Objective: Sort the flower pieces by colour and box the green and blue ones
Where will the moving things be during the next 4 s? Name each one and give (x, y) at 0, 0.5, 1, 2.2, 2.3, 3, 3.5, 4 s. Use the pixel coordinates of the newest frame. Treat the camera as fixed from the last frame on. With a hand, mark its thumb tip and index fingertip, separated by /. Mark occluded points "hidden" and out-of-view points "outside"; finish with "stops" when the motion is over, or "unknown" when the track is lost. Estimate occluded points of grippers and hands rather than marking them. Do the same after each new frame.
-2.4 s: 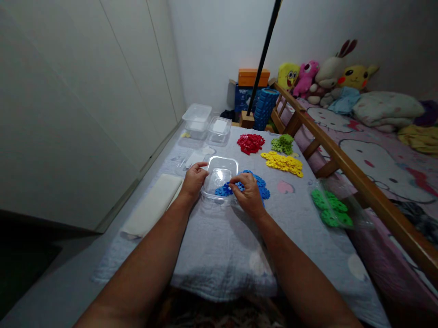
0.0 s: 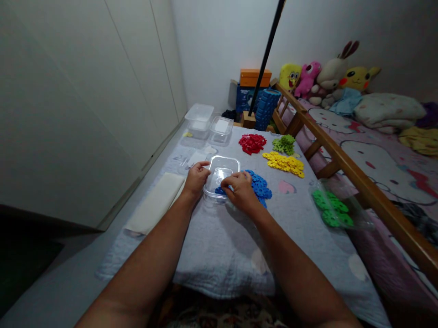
right hand: (224, 187)/(220, 188) (245, 178)/(239, 178) (258, 190)/(260, 187) (229, 184)/(228, 185) (226, 187)/(224, 187) (252, 183)/(253, 181) (250, 190)/(251, 187) (251, 191)/(249, 189)

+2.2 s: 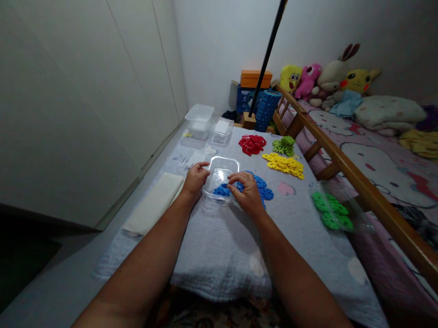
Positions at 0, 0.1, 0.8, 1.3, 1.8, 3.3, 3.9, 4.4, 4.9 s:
right hand: (228, 185)/(228, 185) (225, 187)/(224, 188) (252, 184)/(252, 182) (249, 191)/(250, 188) (251, 192)/(249, 190) (244, 183)/(243, 177) (243, 187)/(242, 182) (246, 183)/(244, 181) (242, 179)/(237, 178)

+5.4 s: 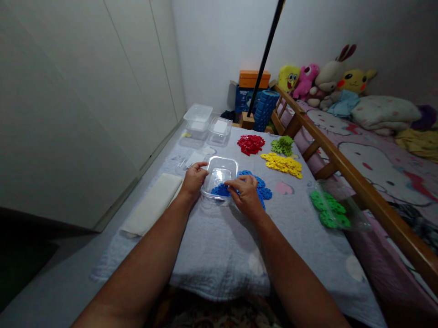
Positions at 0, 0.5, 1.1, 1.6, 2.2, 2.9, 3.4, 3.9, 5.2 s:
right hand: (229, 188)/(222, 185) (242, 181)/(237, 177) (243, 186)/(241, 181) (240, 184)/(239, 181) (248, 175)/(244, 175) (229, 187)/(226, 189) (242, 181)/(240, 176) (243, 187)/(241, 183) (238, 187)/(238, 179)

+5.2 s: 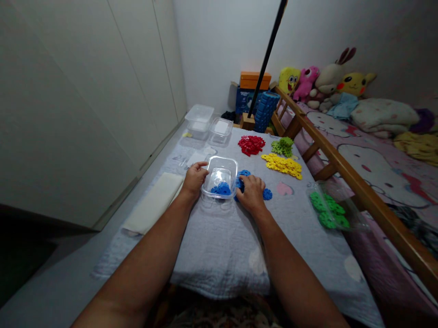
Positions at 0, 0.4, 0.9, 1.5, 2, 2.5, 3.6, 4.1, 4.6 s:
blue flower piece: hidden hidden (242, 181) (231, 180) (223, 187) hidden hidden hidden hidden
blue flower piece: hidden hidden hidden hidden hidden hidden hidden (239, 183) (232, 176)
right hand: (239, 187)/(238, 179) (239, 188)/(239, 181) (242, 182)/(242, 182) (237, 180)/(237, 182) (228, 187)/(224, 187) (247, 178)/(244, 175) (235, 187)/(234, 181) (240, 182)/(237, 181) (238, 178)/(234, 178)

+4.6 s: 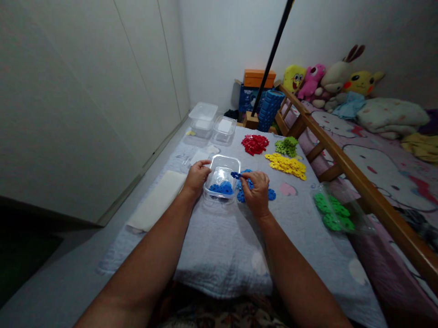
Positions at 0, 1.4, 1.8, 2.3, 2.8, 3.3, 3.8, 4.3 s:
blue flower piece: hidden hidden hidden (236, 168) (222, 185) (216, 182) stops
right hand: (242, 177)/(238, 178) (246, 175)/(245, 172) (249, 171)/(246, 171) (242, 170)/(238, 171) (226, 183)/(223, 183) (239, 174)/(236, 173) (246, 179)/(247, 176) (247, 179)/(249, 176)

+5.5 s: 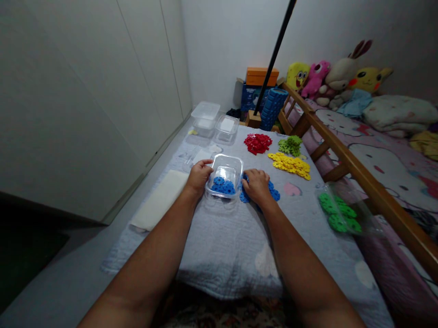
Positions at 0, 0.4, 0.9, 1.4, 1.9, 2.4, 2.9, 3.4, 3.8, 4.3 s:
blue flower piece: hidden hidden hidden (247, 165) (230, 177) (230, 181) (230, 181) (230, 181) (230, 181) hidden
blue flower piece: hidden hidden hidden hidden hidden hidden hidden (248, 172) (234, 174) (233, 178)
right hand: (243, 179)/(242, 175) (242, 180)/(241, 174) (246, 171)/(243, 170) (252, 167)/(247, 166) (232, 180)/(228, 176) (255, 170)/(251, 168) (241, 185)/(241, 180) (252, 172)/(252, 174) (240, 174)/(238, 175) (240, 175)/(236, 175)

